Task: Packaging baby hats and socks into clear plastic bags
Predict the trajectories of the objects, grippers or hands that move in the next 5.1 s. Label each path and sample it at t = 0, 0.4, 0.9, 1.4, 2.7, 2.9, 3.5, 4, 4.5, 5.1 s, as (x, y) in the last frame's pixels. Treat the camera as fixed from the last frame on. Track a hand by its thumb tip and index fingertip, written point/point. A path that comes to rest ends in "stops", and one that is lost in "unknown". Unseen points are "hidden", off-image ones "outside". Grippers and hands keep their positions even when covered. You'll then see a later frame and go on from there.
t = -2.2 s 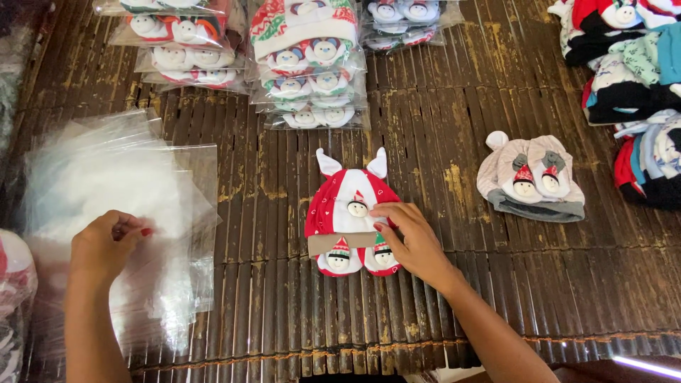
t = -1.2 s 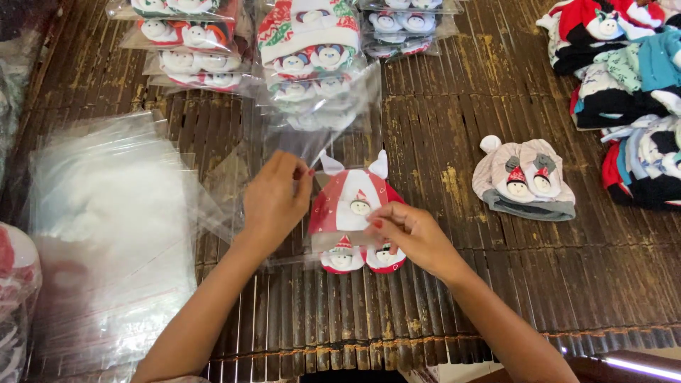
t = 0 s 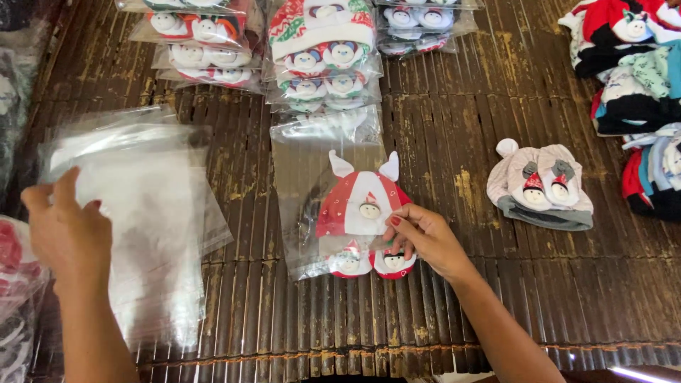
red and white baby hat with matching socks: (364, 219) (364, 219) (369, 216) (373, 218) (375, 264) (374, 266) (377, 260) (375, 253) (375, 246) (377, 245)
clear plastic bag: (334, 191) (334, 189) (342, 177) (346, 180) (352, 172) (357, 174) (363, 174) (362, 171) (358, 170) (355, 171)
clear plastic bag: (149, 197) (184, 205) stops
left hand: (86, 203)/(72, 171) (304, 220)/(312, 188) (347, 196)/(346, 182) (355, 227)/(360, 208) (374, 211)/(383, 205) (378, 219)/(394, 205) (373, 224)/(394, 193) (398, 233)/(411, 207) (399, 237)/(417, 218) (391, 232)/(403, 215)
right hand: (394, 223)/(387, 225) (400, 210)/(392, 214) (422, 197)/(417, 195) (390, 218)/(403, 204) (400, 245)/(407, 226) (388, 263)/(391, 237) (409, 235)/(420, 233) (384, 249)/(386, 239) (375, 254)/(378, 229) (370, 252)/(368, 242)

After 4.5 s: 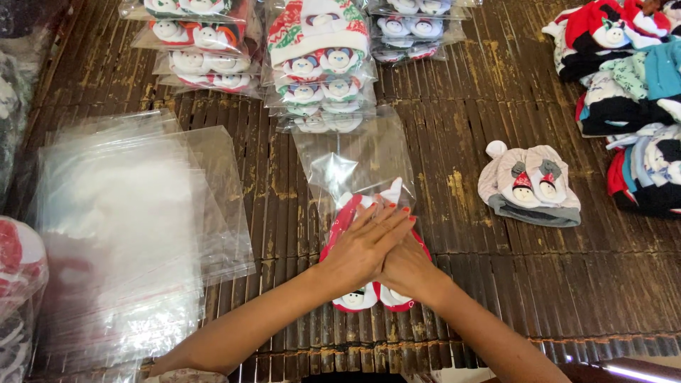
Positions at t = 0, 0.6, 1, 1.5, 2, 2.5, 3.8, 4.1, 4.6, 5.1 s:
red and white baby hat with matching socks: (372, 249) (374, 249) (374, 247) (374, 250) (371, 250) (378, 252) (382, 233) (382, 231) stops
left hand: (396, 239)/(413, 220) (387, 234)/(399, 218) (386, 237)/(400, 214) (387, 235)/(401, 214) (388, 239)/(396, 207) (385, 252)/(384, 221) (352, 291)/(351, 234) (343, 262)/(344, 239) (374, 250)/(389, 221) (374, 241)/(383, 213)
right hand: (373, 258)/(375, 233) (367, 256)/(365, 247) (372, 249)/(376, 247) (373, 246)/(383, 254) (381, 256)/(392, 263) (424, 268)/(438, 260) (429, 241)/(421, 228) (424, 266)/(417, 228) (410, 263)/(402, 255) (392, 250)/(397, 240)

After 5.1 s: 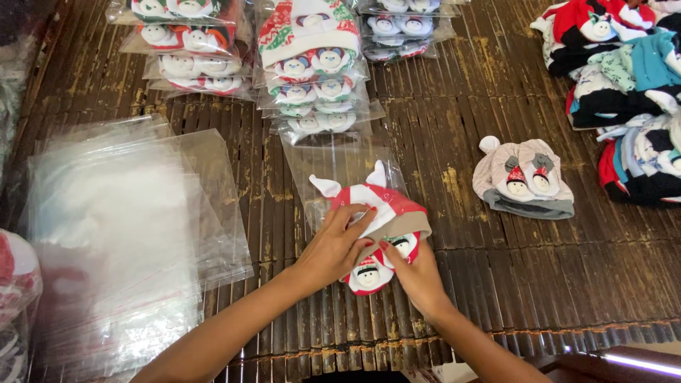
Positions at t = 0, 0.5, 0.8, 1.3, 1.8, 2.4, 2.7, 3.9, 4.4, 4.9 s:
red and white baby hat with matching socks: (377, 226) (390, 240) (399, 234) (386, 238) (379, 236) (372, 233) (372, 233) (353, 194) stops
clear plastic bag: (346, 176) (356, 186) (362, 191) (353, 205) (359, 209) (363, 218) (360, 215) stops
left hand: (367, 240)/(375, 212) (385, 265)/(409, 232) (383, 273)/(411, 239) (401, 272)/(415, 228) (403, 276)/(429, 231) (405, 277)/(419, 242) (404, 278)/(422, 248) (328, 222)/(329, 195) (335, 189)/(340, 168) (337, 182)/(345, 168)
right hand: (385, 248)/(390, 238) (406, 262)/(404, 244) (419, 255)/(417, 241) (405, 257)/(405, 239) (399, 268)/(394, 250) (403, 292)/(424, 244) (378, 299)/(380, 286) (367, 279)/(361, 239) (347, 255)/(356, 216) (337, 249)/(346, 210)

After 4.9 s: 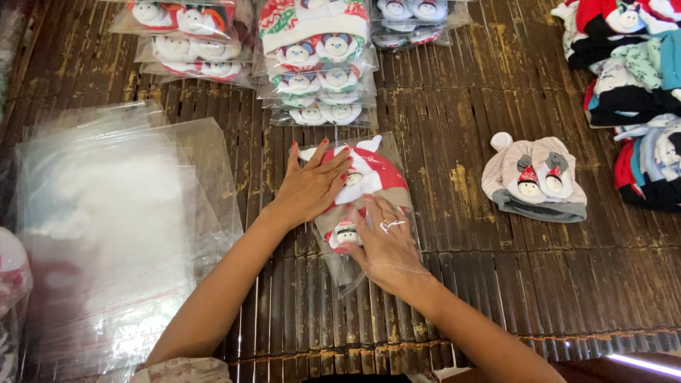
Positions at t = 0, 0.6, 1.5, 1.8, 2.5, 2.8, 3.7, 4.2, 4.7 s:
clear plastic bag: (360, 213) (360, 214) (360, 220) (361, 222) (362, 218) (364, 220) (358, 209) (362, 200) (357, 197)
left hand: (340, 178)/(348, 163) (339, 180)/(350, 163) (343, 203)/(359, 185) (348, 225)/(367, 204) (295, 215)/(287, 233) (318, 260)/(314, 264) (307, 248)/(306, 248) (304, 241)/(308, 244) (317, 219)/(306, 204)
right hand: (339, 246)/(349, 206) (332, 244)/(351, 194) (356, 301)/(370, 247) (357, 299)/(371, 247) (417, 319)/(401, 306) (434, 226)/(429, 228) (430, 227)/(420, 230) (426, 239)/(420, 241) (412, 215)/(412, 201)

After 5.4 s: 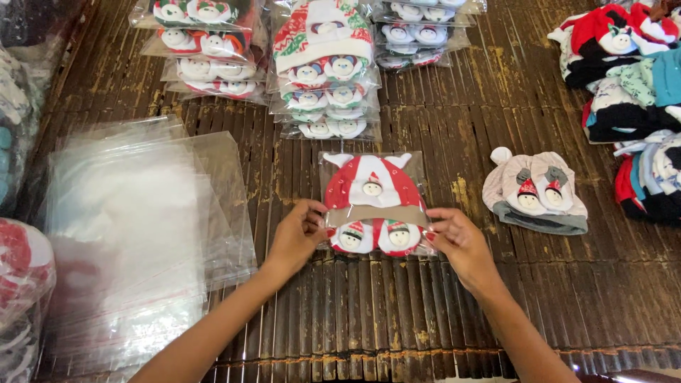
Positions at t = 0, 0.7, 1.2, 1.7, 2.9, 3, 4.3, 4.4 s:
red and white baby hat with matching socks: (373, 204) (443, 114) (427, 99) (414, 102) stops
clear plastic bag: (373, 205) (442, 116) (428, 102) (416, 103) stops
pale pink baby hat with gray brim: (534, 194) (534, 194) (534, 194) (533, 188) (372, 231) stops
pale pink snowman baby sock: (525, 186) (525, 186) (525, 186) (525, 185) (357, 232) (357, 233) stops
pale pink snowman baby sock: (554, 183) (554, 183) (554, 183) (556, 177) (388, 221) (389, 221) (424, 191) (424, 191)
left hand: (332, 231)/(324, 209) (399, 152)/(408, 137) (412, 188)/(414, 174) (411, 191)/(411, 173) (330, 196)/(328, 183) (336, 209)/(332, 192) (336, 225)/(341, 200) (333, 220)/(337, 199)
right hand: (429, 236)/(427, 212) (487, 144)/(474, 137) (471, 130)/(464, 121) (517, 193)/(517, 169) (384, 224)/(371, 214) (406, 202)/(395, 196) (353, 265)/(346, 233) (350, 274)/(344, 237)

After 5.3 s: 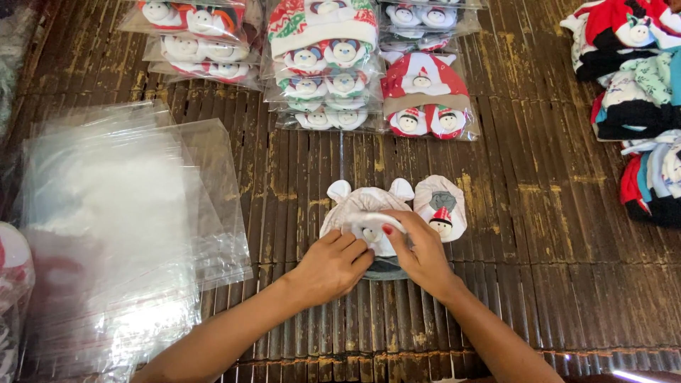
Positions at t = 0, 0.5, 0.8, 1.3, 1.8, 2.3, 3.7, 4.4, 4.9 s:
pale pink baby hat with gray brim: (371, 232) (373, 227) (381, 215) (378, 219) (380, 210) (375, 212) (369, 217) (375, 206) (376, 207)
pale pink snowman baby sock: (375, 226) (374, 214) (381, 207) (405, 209) (371, 246) (367, 243) (362, 259) (362, 245) (367, 246)
left hand: (369, 259)/(367, 254) (362, 258)/(371, 252) (353, 243)/(364, 237) (353, 231)/(355, 230) (356, 233)/(364, 229) (339, 235)/(354, 226) (361, 249)/(362, 234) (349, 218)/(361, 206) (354, 229)/(369, 207)
right hand: (387, 227)/(379, 215) (384, 235)/(375, 213) (392, 226)/(383, 203) (410, 224)/(408, 202) (370, 253)/(369, 241) (366, 257)/(366, 242) (351, 274)/(371, 272) (367, 254)/(365, 240) (365, 264)/(362, 236)

